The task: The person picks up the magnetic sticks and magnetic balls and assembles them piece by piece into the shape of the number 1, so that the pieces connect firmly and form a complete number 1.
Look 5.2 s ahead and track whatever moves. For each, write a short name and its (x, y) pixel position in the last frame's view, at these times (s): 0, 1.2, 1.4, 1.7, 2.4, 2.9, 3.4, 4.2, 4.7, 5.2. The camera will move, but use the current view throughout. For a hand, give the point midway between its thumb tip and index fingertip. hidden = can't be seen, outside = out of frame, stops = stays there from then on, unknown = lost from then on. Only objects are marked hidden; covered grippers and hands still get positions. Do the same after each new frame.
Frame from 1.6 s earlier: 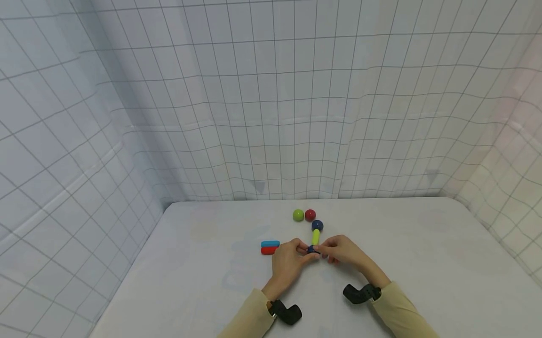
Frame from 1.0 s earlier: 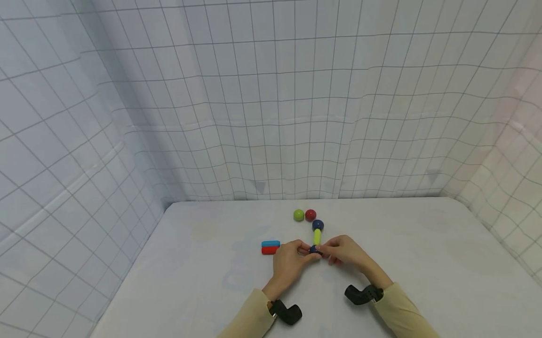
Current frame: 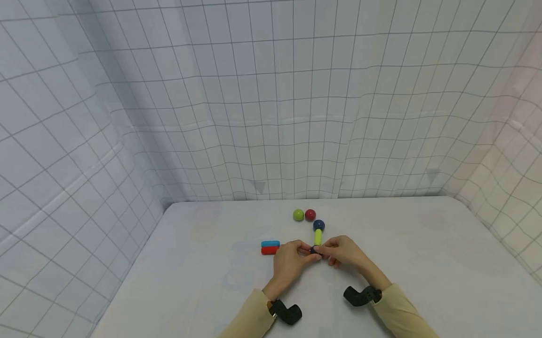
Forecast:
left hand: (307, 253) (308, 250) (308, 250) (306, 249) (293, 244) (278, 241) (269, 245) (266, 251) stops

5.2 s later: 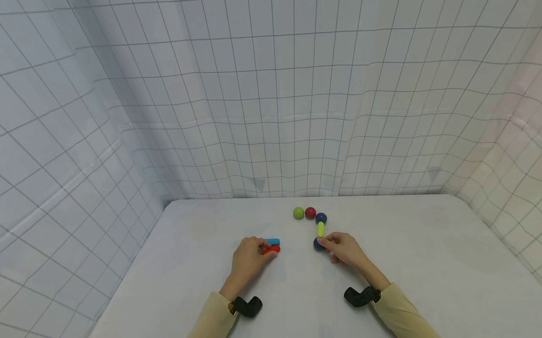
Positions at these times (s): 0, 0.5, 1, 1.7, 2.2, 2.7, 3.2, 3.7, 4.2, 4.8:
red magnetic stick: (271, 250) (274, 252) (282, 253) (295, 256) (304, 256) (308, 256) (311, 257) (313, 257) stops
left hand: (264, 251) (266, 256) (273, 259) (287, 261) (295, 261) (299, 260) (302, 261) (304, 260) stops

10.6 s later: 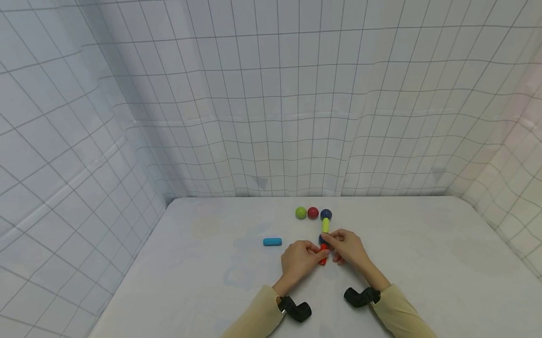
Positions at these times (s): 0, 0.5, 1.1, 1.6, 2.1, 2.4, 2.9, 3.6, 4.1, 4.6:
left hand: (315, 252) (315, 251) (316, 248) (316, 249) (314, 250) (309, 247) (299, 227) (294, 211) stops

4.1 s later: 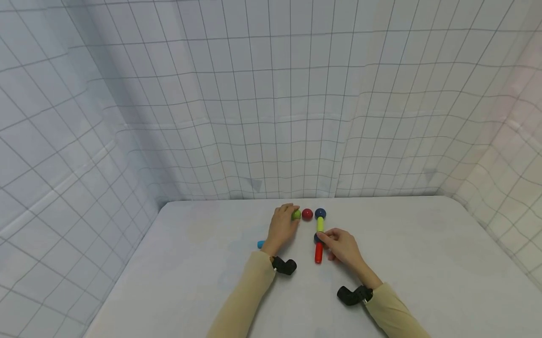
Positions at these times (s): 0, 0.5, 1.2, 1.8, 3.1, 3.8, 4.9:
green magnetic ball: (296, 215) (293, 216) (290, 220) (290, 225) (295, 242) (298, 248) (303, 256)
left hand: (290, 213) (287, 214) (282, 219) (282, 223) (288, 241) (291, 249) (296, 258)

